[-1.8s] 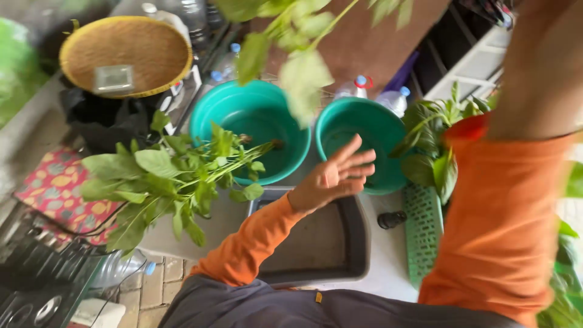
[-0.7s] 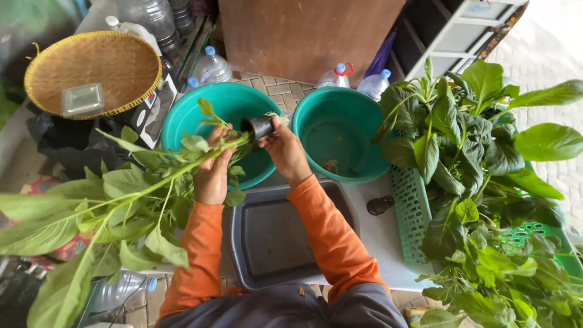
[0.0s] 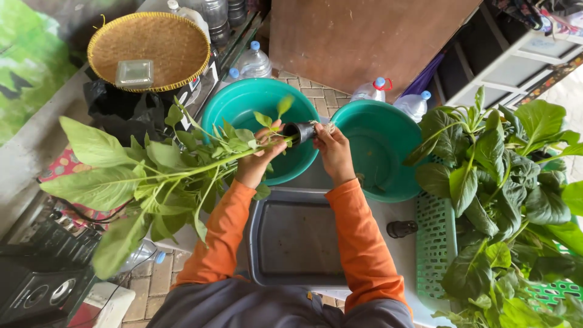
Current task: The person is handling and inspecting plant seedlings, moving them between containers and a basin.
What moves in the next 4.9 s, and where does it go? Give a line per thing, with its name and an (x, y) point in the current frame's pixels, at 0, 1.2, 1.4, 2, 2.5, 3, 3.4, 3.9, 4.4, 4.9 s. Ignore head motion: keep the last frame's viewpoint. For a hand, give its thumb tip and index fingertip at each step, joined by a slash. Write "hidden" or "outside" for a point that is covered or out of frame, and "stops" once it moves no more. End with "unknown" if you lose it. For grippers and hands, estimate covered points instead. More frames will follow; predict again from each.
leafy green seedling with long stem and roots: (164, 178) (155, 179) (153, 173) (161, 175) (172, 187) (151, 189) (156, 187) (181, 167) (170, 164) (183, 167)
small black plastic net pot: (299, 133) (289, 143) (289, 146) (290, 146) (292, 153) (282, 148) (290, 154) (314, 163) (373, 170) (424, 222)
left hand: (281, 146)/(278, 123) (280, 148)/(277, 130) (280, 151)/(277, 132) (280, 151)/(279, 136) (286, 159)/(280, 145) (275, 156)/(271, 139) (285, 163)/(280, 143) (288, 161)/(286, 151) (266, 151)/(268, 147) (278, 161)/(279, 155)
right hand: (321, 127)/(317, 127) (306, 145)/(300, 141) (305, 149)/(309, 151) (315, 141)/(308, 147) (310, 144)/(312, 152) (358, 159)/(370, 157) (354, 161)/(354, 151) (302, 177)/(309, 155) (367, 184)/(381, 166) (421, 226)/(436, 213)

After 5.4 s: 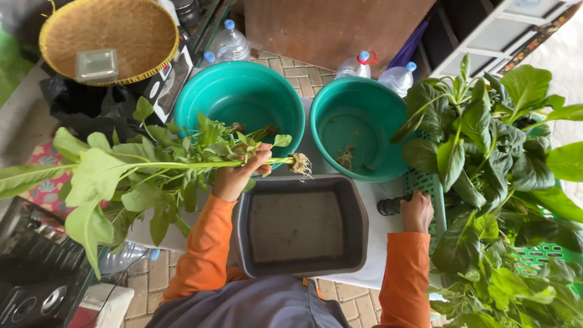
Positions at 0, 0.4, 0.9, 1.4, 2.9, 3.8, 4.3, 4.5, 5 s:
leafy green seedling with long stem and roots: (141, 167) (149, 162) (157, 169) (157, 170) (186, 142) (236, 146) (240, 151) (263, 156) (254, 156)
left hand: (264, 154)/(265, 146) (273, 155)/(276, 146) (284, 154)/(285, 146) (286, 157)/(289, 142) (279, 160)/(276, 140) (307, 186)/(305, 162) (292, 190)/(296, 187) (292, 190)/(293, 188) (294, 191)/(288, 181)
right hand: (403, 202)/(414, 193) (388, 176)/(400, 166) (314, 173)/(319, 156) (327, 167)/(320, 152) (361, 142)/(367, 147) (295, 202)/(299, 185) (296, 214)/(303, 214) (310, 214)/(315, 214) (309, 203)/(304, 202)

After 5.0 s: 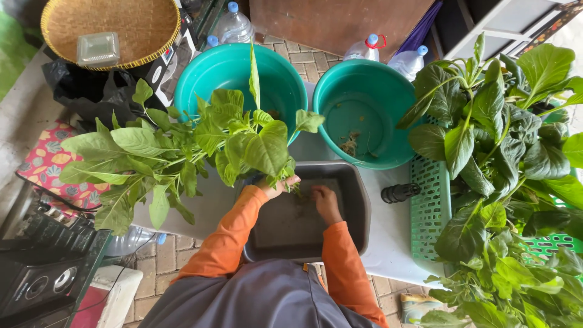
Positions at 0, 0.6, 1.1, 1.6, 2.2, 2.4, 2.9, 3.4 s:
leafy green seedling with long stem and roots: (257, 144) (262, 134) (251, 136) (255, 135) (256, 131) (258, 131) (259, 132) (274, 135)
left hand: (298, 179)/(292, 170) (300, 181)/(299, 182) (303, 177)/(301, 177) (297, 168)/(297, 166) (300, 172)/(301, 168) (300, 172)/(302, 168) (294, 170)/(292, 167) (311, 175)/(311, 167)
right hand: (313, 191)/(308, 190) (296, 206)/(302, 194) (304, 202)/(310, 200) (301, 197)/(313, 180) (308, 187)/(309, 185) (310, 186)/(311, 185) (328, 205)/(329, 206) (308, 201)/(317, 191)

